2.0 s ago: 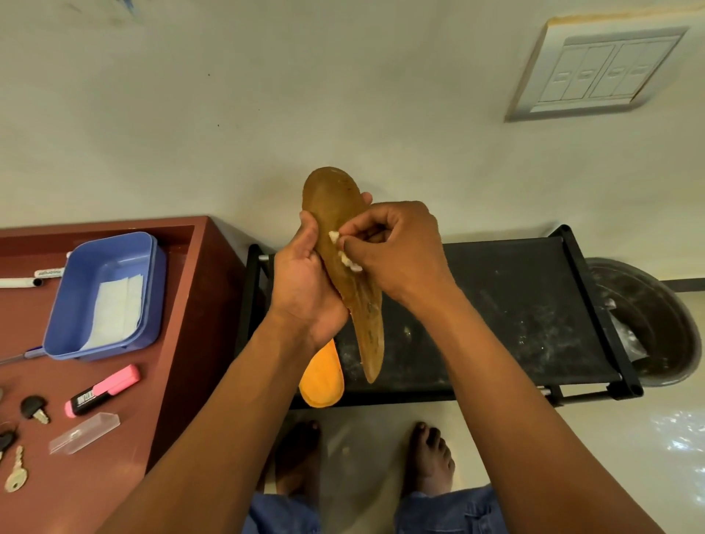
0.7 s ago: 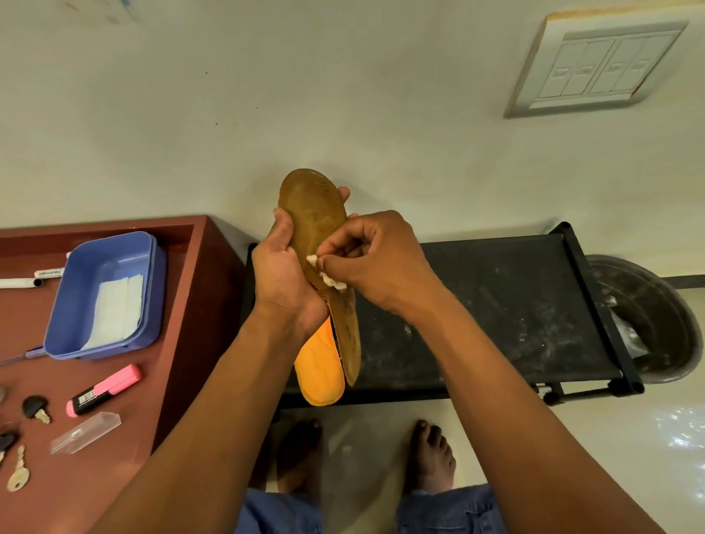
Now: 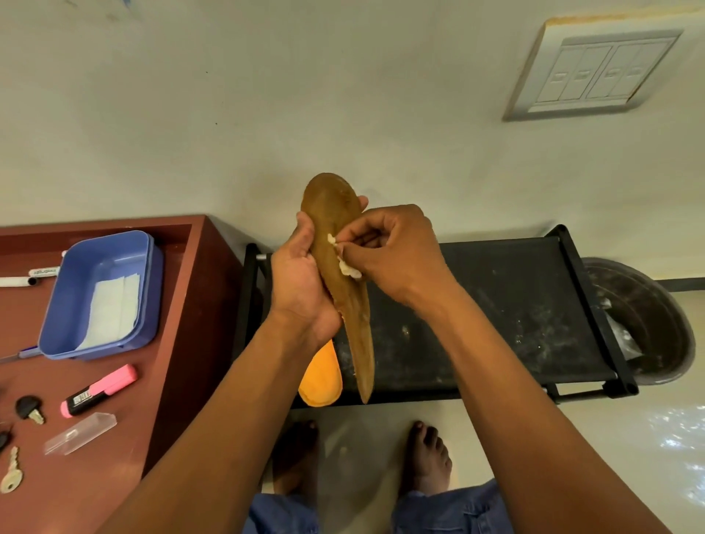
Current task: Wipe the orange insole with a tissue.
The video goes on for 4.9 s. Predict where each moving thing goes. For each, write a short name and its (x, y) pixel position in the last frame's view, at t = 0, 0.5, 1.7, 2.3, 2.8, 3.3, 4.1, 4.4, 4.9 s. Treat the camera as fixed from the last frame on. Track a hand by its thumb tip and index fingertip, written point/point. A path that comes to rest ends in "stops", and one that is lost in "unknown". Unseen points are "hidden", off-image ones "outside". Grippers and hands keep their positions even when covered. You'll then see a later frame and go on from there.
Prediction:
orange insole with brown underside: (342, 275) (332, 267) (320, 224) (317, 233) (325, 240) (334, 244) (350, 245) (356, 255) (327, 237)
small crumpled white tissue: (345, 263) (340, 263) (345, 239) (333, 256) (333, 264) (335, 255) (350, 245) (354, 243) (333, 275)
left hand: (300, 217)/(358, 216) (289, 213)/(349, 209) (278, 197)/(343, 195) (270, 207)/(347, 206) (277, 212)/(355, 215) (289, 211)/(360, 215) (316, 207)/(378, 213) (329, 208)/(386, 216) (289, 209)/(359, 214)
right hand: (338, 247)/(338, 242) (335, 250)/(335, 245) (342, 226)/(345, 219) (328, 240)/(328, 234) (324, 248)/(327, 243) (329, 233)/(329, 228) (347, 219)/(345, 212) (354, 219)/(351, 213) (326, 258)/(322, 251)

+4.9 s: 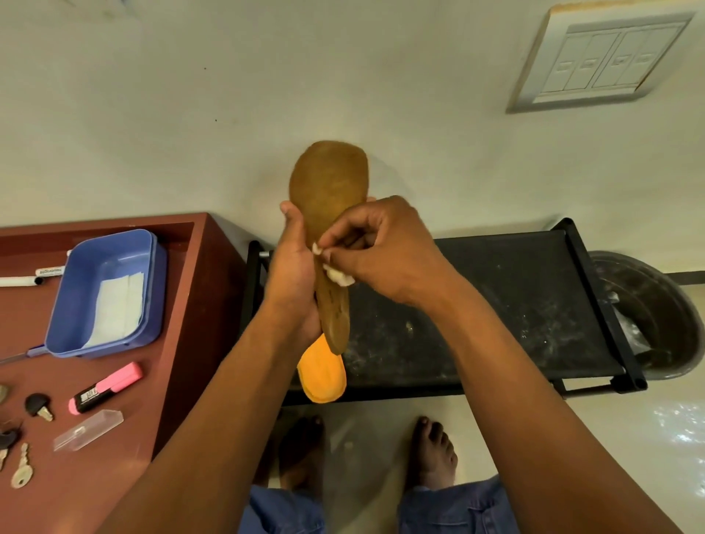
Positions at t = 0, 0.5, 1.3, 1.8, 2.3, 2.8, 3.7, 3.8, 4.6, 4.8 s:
orange insole with brown underside: (328, 233) (304, 238) (296, 246) (288, 250) (280, 254) (292, 252) (296, 227) (300, 228) (315, 225) (321, 224)
small crumpled white tissue: (335, 272) (330, 302) (322, 305) (324, 301) (328, 320) (338, 293) (324, 278) (326, 274) (341, 266) (346, 251)
left hand: (290, 205)/(360, 210) (255, 207)/(335, 192) (278, 232)/(332, 230) unknown
right hand: (328, 254)/(323, 247) (318, 285)/(313, 278) (314, 293)/(309, 288) (318, 286)/(312, 281) (322, 308)/(315, 301) (330, 276)/(327, 272) (326, 277)/(320, 264) (327, 269)/(323, 259) (343, 261)/(338, 253) (345, 243)/(343, 237)

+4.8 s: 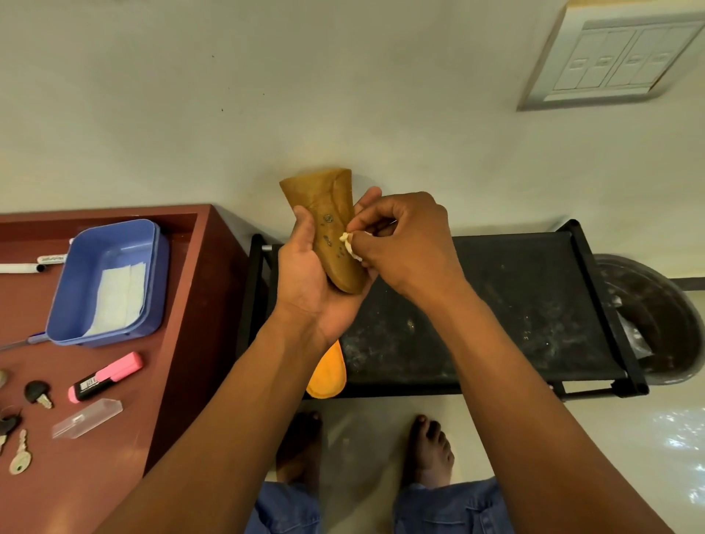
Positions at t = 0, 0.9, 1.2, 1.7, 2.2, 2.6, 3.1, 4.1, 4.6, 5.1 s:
orange insole with brown underside: (326, 218) (324, 220) (322, 222) (316, 221) (328, 217) (353, 217) (354, 221) (329, 214) stops
small crumpled white tissue: (350, 246) (336, 265) (332, 265) (332, 278) (336, 267) (352, 244) (354, 243) (328, 270) (327, 263) (328, 265)
left hand: (299, 212)/(370, 205) (293, 212)/(356, 213) (294, 211)/(357, 213) (276, 211)/(359, 212) (294, 212)/(366, 214) (321, 213)/(383, 207) (326, 213)/(387, 207) (296, 215)/(361, 206) (302, 220)/(365, 214) (302, 217)/(362, 216)
right hand: (350, 238)/(348, 232) (337, 255)/(335, 250) (336, 258)/(334, 253) (334, 273)/(328, 263) (337, 256)/(332, 251) (352, 230)/(349, 227) (355, 230)/(353, 227) (332, 260)/(325, 257) stops

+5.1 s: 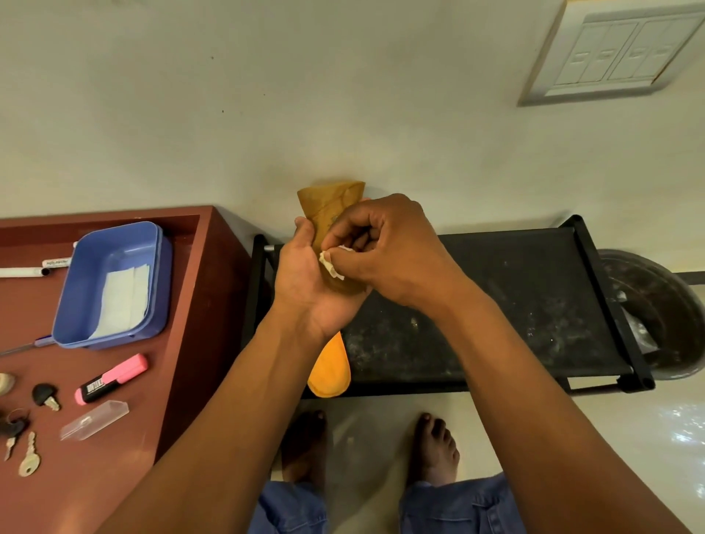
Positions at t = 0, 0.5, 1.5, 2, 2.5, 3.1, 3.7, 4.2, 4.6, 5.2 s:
orange insole with brown underside: (331, 219) (324, 218) (370, 237) (342, 273) (347, 282) (371, 282) (384, 287) (368, 275) (376, 277) (374, 282)
small crumpled white tissue: (331, 264) (329, 279) (376, 233) (376, 277) (341, 264) (368, 235) (390, 220) (369, 221) (392, 200) (395, 197)
left hand: (304, 217)/(364, 215) (296, 217)/(358, 212) (361, 234)/(383, 219) (301, 206)/(355, 205) (309, 206)/(368, 212) (334, 213)/(389, 216) (359, 219)/(408, 219) (341, 211)/(391, 211) (360, 215)/(398, 222) (367, 217)/(400, 228)
right hand: (332, 256)/(326, 252) (332, 270)/(326, 265) (380, 232)/(375, 225) (374, 272)/(367, 264) (339, 258)/(341, 252) (364, 233)/(362, 231) (382, 211)/(376, 213) (370, 208)/(370, 208) (401, 187)/(398, 183) (402, 188)/(399, 182)

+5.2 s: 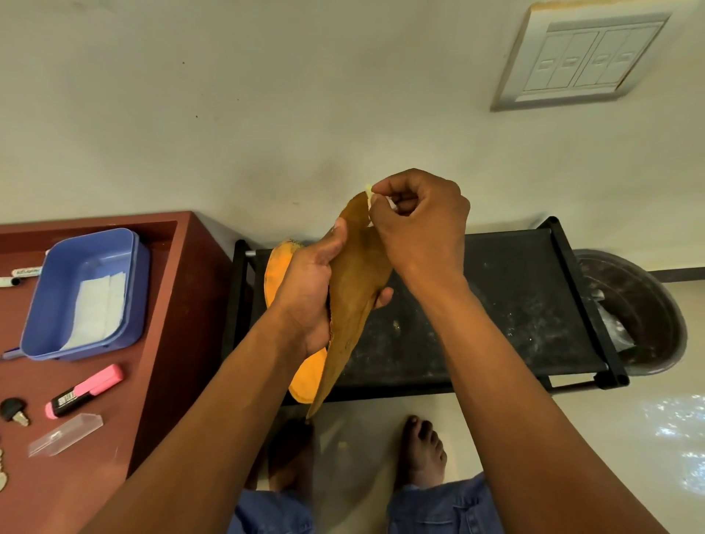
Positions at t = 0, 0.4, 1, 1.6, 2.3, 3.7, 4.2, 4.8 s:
orange insole with brown underside: (352, 286) (345, 292) (320, 282) (314, 279) (301, 272) (321, 243) (296, 238) (294, 241)
small crumpled white tissue: (371, 201) (350, 220) (312, 283) (305, 284) (302, 284) (335, 228) (321, 266) (323, 277)
left hand: (344, 221)/(377, 232) (334, 219)/(371, 227) (273, 220)/(332, 212) (268, 216)/(323, 208) (252, 219)/(303, 200) (282, 205)/(363, 216) (242, 208)/(336, 201) (244, 209)/(333, 201)
right hand: (378, 192)/(375, 187) (356, 211)/(351, 205) (307, 268)/(307, 264) (305, 273)/(303, 269) (303, 274)/(302, 270) (337, 218)/(337, 215) (320, 258)/(320, 252) (323, 268)/(321, 265)

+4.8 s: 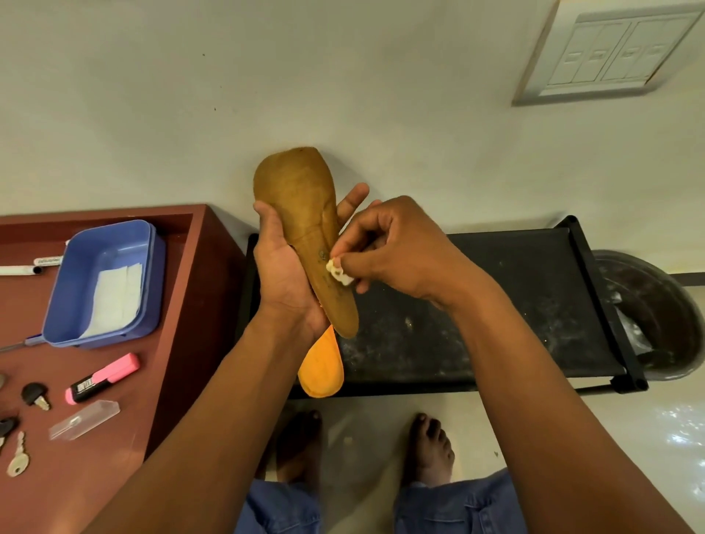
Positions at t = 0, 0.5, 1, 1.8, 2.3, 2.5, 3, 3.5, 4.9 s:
orange insole with brown underside: (310, 236) (335, 237) (341, 238) (353, 251) (340, 240) (336, 242) (341, 253) (338, 252) (378, 305)
small crumpled white tissue: (338, 272) (352, 240) (357, 229) (363, 228) (384, 200) (363, 221) (331, 262) (333, 270) hidden
left hand: (261, 203)/(349, 196) (298, 207)/(372, 210) (302, 208)/(372, 208) (317, 214)/(389, 212) (302, 204)/(366, 195) (301, 202)/(369, 202) (305, 209)/(384, 210) (303, 205)/(387, 213) (361, 292)/(355, 285)
right hand: (338, 263)/(337, 260) (351, 228)/(351, 225) (354, 220)/(356, 221) (363, 217)/(365, 216) (388, 189)/(389, 185) (366, 212)/(366, 208) (330, 250)/(332, 246) (335, 261)/(333, 258) (400, 289)/(406, 289)

